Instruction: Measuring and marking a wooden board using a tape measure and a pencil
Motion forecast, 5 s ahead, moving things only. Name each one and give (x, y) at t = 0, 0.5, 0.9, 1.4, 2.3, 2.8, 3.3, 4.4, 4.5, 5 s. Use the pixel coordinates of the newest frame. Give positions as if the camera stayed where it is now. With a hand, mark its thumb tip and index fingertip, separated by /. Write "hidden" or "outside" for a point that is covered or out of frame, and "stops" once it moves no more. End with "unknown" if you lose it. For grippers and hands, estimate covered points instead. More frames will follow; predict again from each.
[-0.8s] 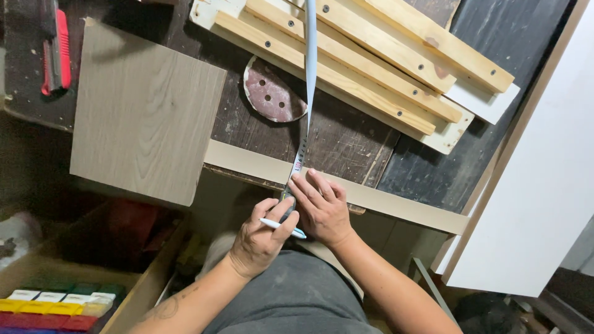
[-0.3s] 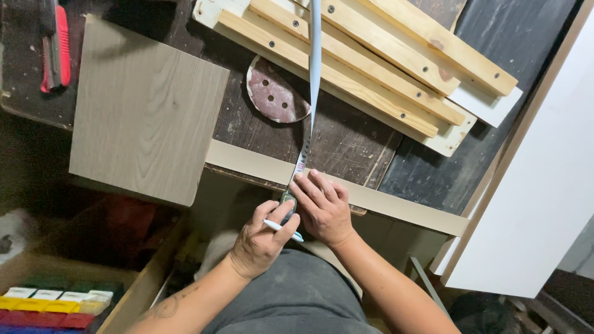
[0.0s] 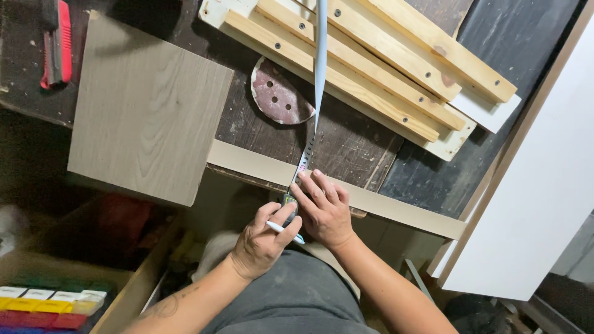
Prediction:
black and yellow tape measure: (290, 204) (289, 204) (289, 205) (290, 211) (287, 213) (287, 214) (287, 214) (290, 216) (291, 216) (349, 224)
white and light blue pencil: (285, 232) (285, 233) (285, 233) (270, 223) (258, 189) (260, 189) (260, 190) (276, 215) (278, 217) (331, 234)
left hand: (281, 220)/(297, 219) (281, 221)/(297, 219) (282, 220)/(297, 219) (298, 233)/(285, 216) (287, 179)/(282, 179) (286, 178)/(282, 180) (287, 177)/(283, 180) (295, 229)/(286, 208) (295, 229)/(286, 210) (335, 242)/(343, 226)
right hand: (300, 201)/(291, 185) (299, 201)/(290, 184) (299, 201)/(290, 185) (301, 200)/(289, 186) (302, 199)/(290, 185) (303, 200)/(290, 185) (303, 200)/(291, 186) (308, 204)/(300, 194) (306, 202)/(302, 193) (366, 202)/(371, 189)

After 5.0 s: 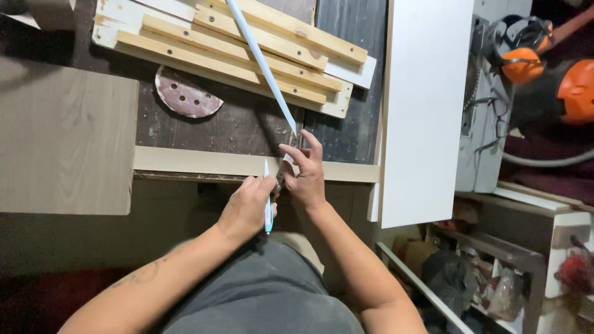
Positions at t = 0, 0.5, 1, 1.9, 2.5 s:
black and yellow tape measure: (278, 184) (338, 191) (350, 192) (357, 189) (359, 186)
white and light blue pencil: (267, 199) (339, 197) (351, 198) (361, 197) (364, 195)
left hand: (274, 205)/(274, 187) (334, 201)/(341, 188) (347, 202)/(351, 190) (356, 196)/(361, 186) (357, 192)/(363, 184)
right hand: (286, 161)/(283, 145) (351, 145)/(353, 124) (350, 168)/(348, 163) (355, 190)/(350, 172) (357, 190)/(351, 169)

